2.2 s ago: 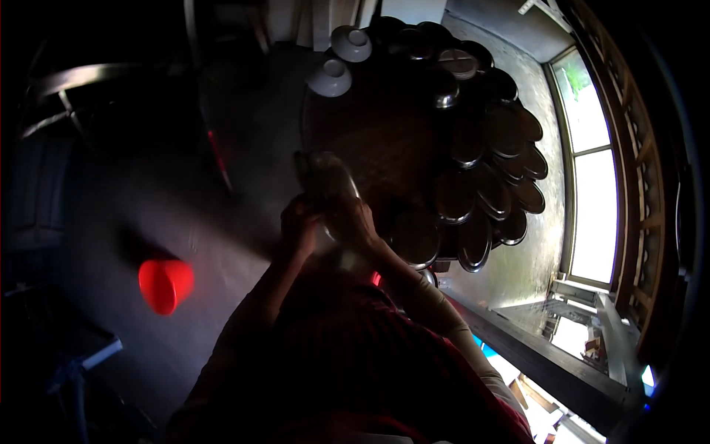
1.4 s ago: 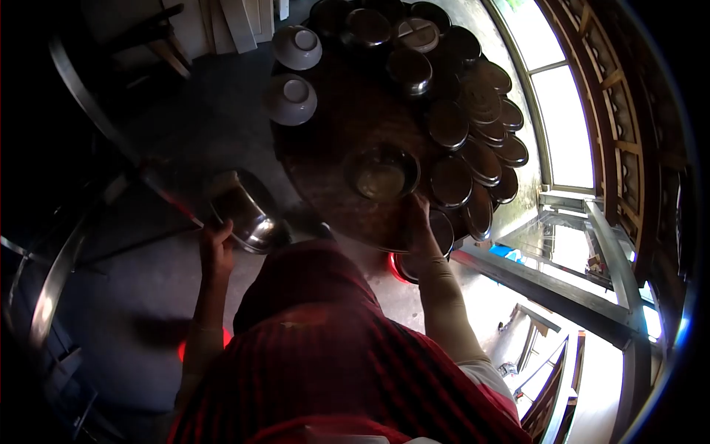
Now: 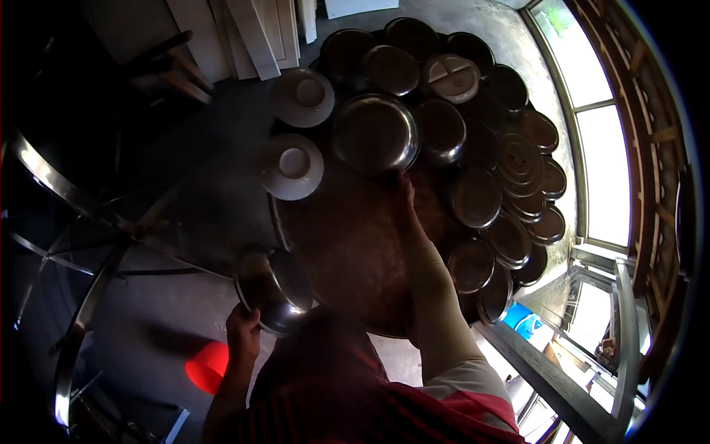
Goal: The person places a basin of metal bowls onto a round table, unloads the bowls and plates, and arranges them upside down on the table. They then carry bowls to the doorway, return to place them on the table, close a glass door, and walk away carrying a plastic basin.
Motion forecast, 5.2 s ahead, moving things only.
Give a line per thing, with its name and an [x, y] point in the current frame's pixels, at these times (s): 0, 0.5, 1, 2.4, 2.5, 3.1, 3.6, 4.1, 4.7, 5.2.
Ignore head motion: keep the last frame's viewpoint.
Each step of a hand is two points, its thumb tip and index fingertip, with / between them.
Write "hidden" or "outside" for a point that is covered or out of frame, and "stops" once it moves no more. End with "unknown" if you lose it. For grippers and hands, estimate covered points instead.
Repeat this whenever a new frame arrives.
large stainless steel bowl: [376, 134] [364, 137] [377, 140] [361, 142] [361, 140] [382, 133] stops
small stainless steel bowl: [276, 290] [276, 281] [285, 286] [275, 294] [275, 294] [275, 293] [270, 285] [293, 262] [319, 270] [340, 266]
left hand: [258, 312]/[256, 299] [260, 310]/[258, 299] [269, 311]/[268, 299] [263, 318]/[261, 308] [264, 318]/[261, 308] [262, 317]/[261, 307] [259, 310]/[258, 299] [283, 293]/[282, 280] [312, 293]/[314, 288] [314, 300]/[316, 293]
right hand: [402, 172]/[397, 169] [387, 164]/[381, 166] [397, 167]/[394, 165] [384, 165]/[384, 165] [386, 167]/[386, 165] [420, 143]/[418, 138] [418, 147]/[423, 143] [299, 294]/[296, 289] [316, 301]/[319, 299] [348, 293]/[349, 292]

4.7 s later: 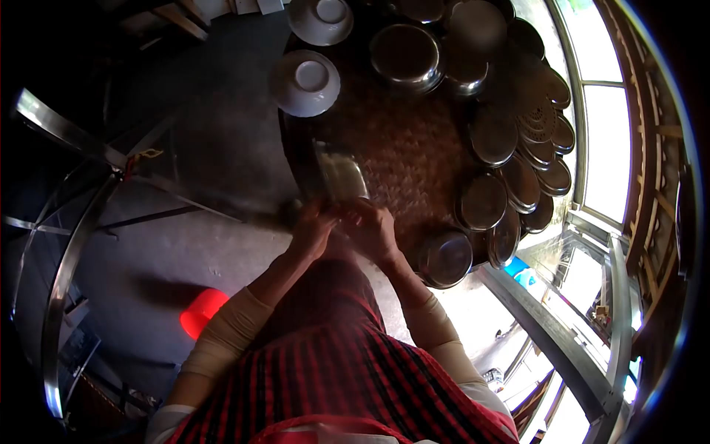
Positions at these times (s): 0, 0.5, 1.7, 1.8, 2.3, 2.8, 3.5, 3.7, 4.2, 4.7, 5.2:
small stainless steel bowl: [343, 184] [366, 180] [331, 161] stops
stainless steel bowl: hidden hidden [210, 248] [213, 250] [281, 278] [372, 286] [425, 235] [434, 230] [477, 186] [470, 181] [460, 179]
left hand: [340, 206]/[342, 199] [338, 217]/[339, 210] [206, 267]/[203, 248] [215, 264]/[211, 249] [282, 291]/[281, 284] [354, 281]/[358, 270] [403, 249]/[406, 243] [402, 248]/[404, 242] [390, 262]/[389, 255] [378, 264]/[374, 265] [383, 262]/[383, 259]
right hand: [345, 214]/[348, 213] [383, 204]/[385, 202] [266, 220]/[266, 216] [256, 252]/[252, 248] [289, 305]/[292, 301] [369, 298]/[375, 298] [418, 252]/[420, 250] [430, 246]/[434, 242] [463, 211]/[466, 206] [473, 206]/[472, 204] [460, 209]/[460, 203]

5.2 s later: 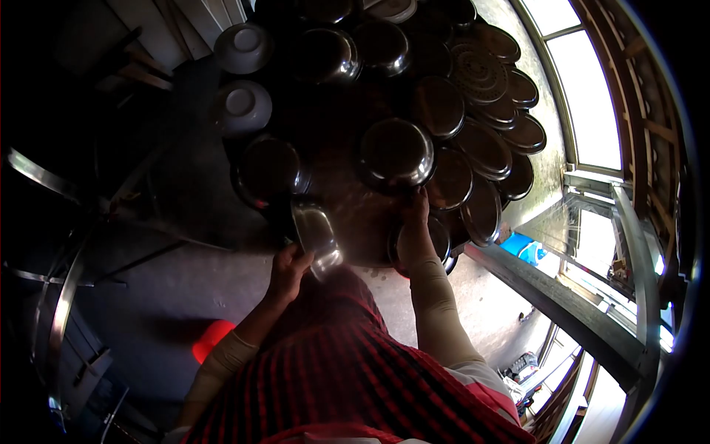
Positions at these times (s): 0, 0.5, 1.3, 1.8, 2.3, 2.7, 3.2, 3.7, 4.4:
stainless steel bowl: [396, 155] [390, 114] stops
stainless steel bowl: [318, 238] [320, 235] [331, 220] [338, 219] [350, 207] [351, 226] [341, 235] [341, 238] [341, 241]
steel bowl with X mark: hidden hidden hidden hidden [327, 231] [256, 233] [244, 241] [330, 245] [405, 212]
left hand: [313, 251]/[313, 249] [317, 250]/[318, 246] [324, 242]/[324, 236] [332, 240]/[335, 239] [317, 256]/[319, 253] [229, 258]/[231, 253] [203, 263]/[207, 254] [272, 256]/[281, 247] [216, 118]/[216, 114]
right hand: [411, 188]/[411, 183] [405, 146]/[403, 142] [348, 241]/[347, 237] [345, 247]/[346, 243] [368, 231]/[369, 228] [347, 269]/[347, 263] [308, 281]/[312, 274] [338, 285]/[340, 277] [405, 244]/[408, 241]

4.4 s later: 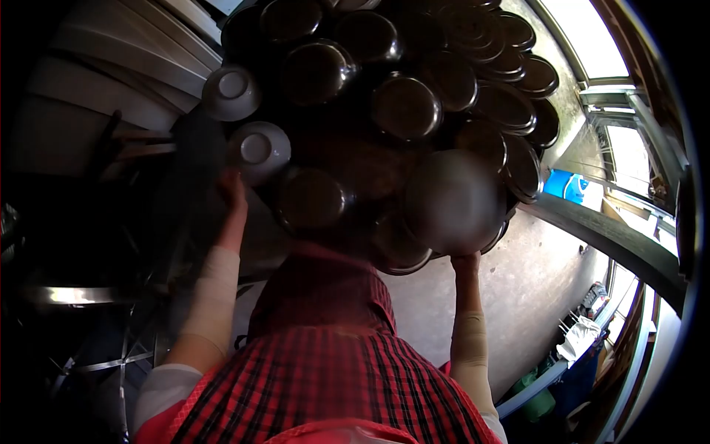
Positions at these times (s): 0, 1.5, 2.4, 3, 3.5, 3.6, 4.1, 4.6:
steel bowl with X mark: [454, 202] [378, 181] [337, 157] [437, 193] stops
left hand: [238, 171]/[235, 167] [234, 141]/[226, 138] [290, 95]/[281, 78] [337, 170]/[337, 160] [378, 206]/[379, 195] [379, 209]/[380, 199] [375, 222]/[372, 212] [345, 288]/[343, 279]
right hand: [463, 232]/[465, 229] [389, 213]/[392, 204] [379, 173]/[376, 175] [454, 229]/[454, 227] [463, 214]/[459, 213] [466, 215]/[460, 214] [464, 232]/[457, 231] [436, 321]/[432, 320]

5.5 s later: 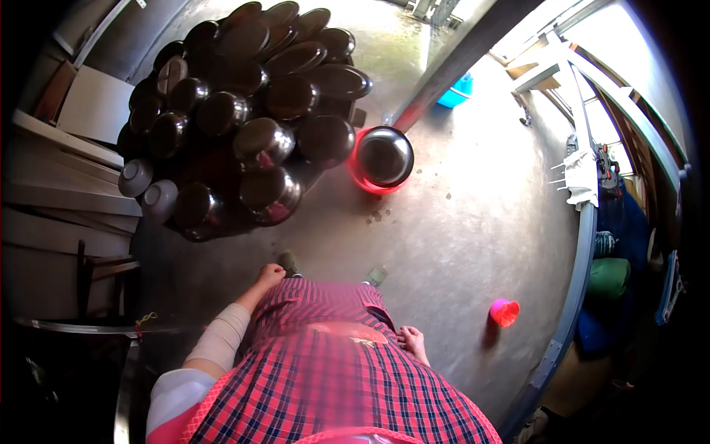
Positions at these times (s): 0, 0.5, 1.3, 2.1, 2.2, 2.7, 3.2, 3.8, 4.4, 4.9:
left hand: [282, 273]/[280, 274] [358, 200]/[356, 187] [347, 162]/[342, 141] [472, 196]/[465, 197] [466, 194]/[463, 197] [473, 128]/[468, 129] [513, 129]/[515, 131] [505, 136]/[505, 136] [512, 160]/[513, 161] [504, 216]/[507, 217]
right hand: [403, 329]/[401, 329] [469, 326]/[467, 328] [492, 247]/[488, 249] [530, 168]/[528, 171] [525, 152]/[523, 154] [526, 94]/[522, 96] [547, 93]/[545, 96] [542, 96]/[541, 98] [523, 114]/[524, 117] [530, 135]/[528, 136]

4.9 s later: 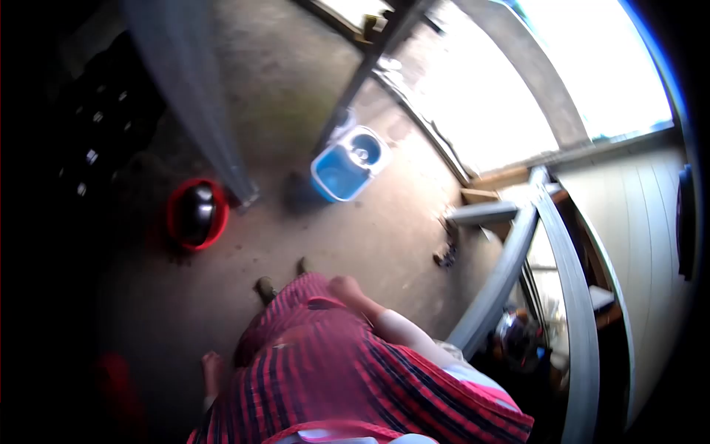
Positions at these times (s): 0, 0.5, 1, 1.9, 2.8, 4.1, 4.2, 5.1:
left hand: [217, 346]/[218, 349] [251, 352]/[255, 354] [204, 384]/[206, 380] [143, 380]/[146, 378] [96, 354]/[97, 352] [178, 308]/[177, 310] [193, 273]/[194, 274] [394, 87]/[376, 65]
right hand: [334, 287]/[333, 287] [337, 251]/[336, 251] [260, 292]/[261, 292] [148, 286]/[152, 285] [169, 388]/[175, 387] [266, 361]/[267, 361] [294, 348]/[292, 347] [436, 263]/[433, 264]

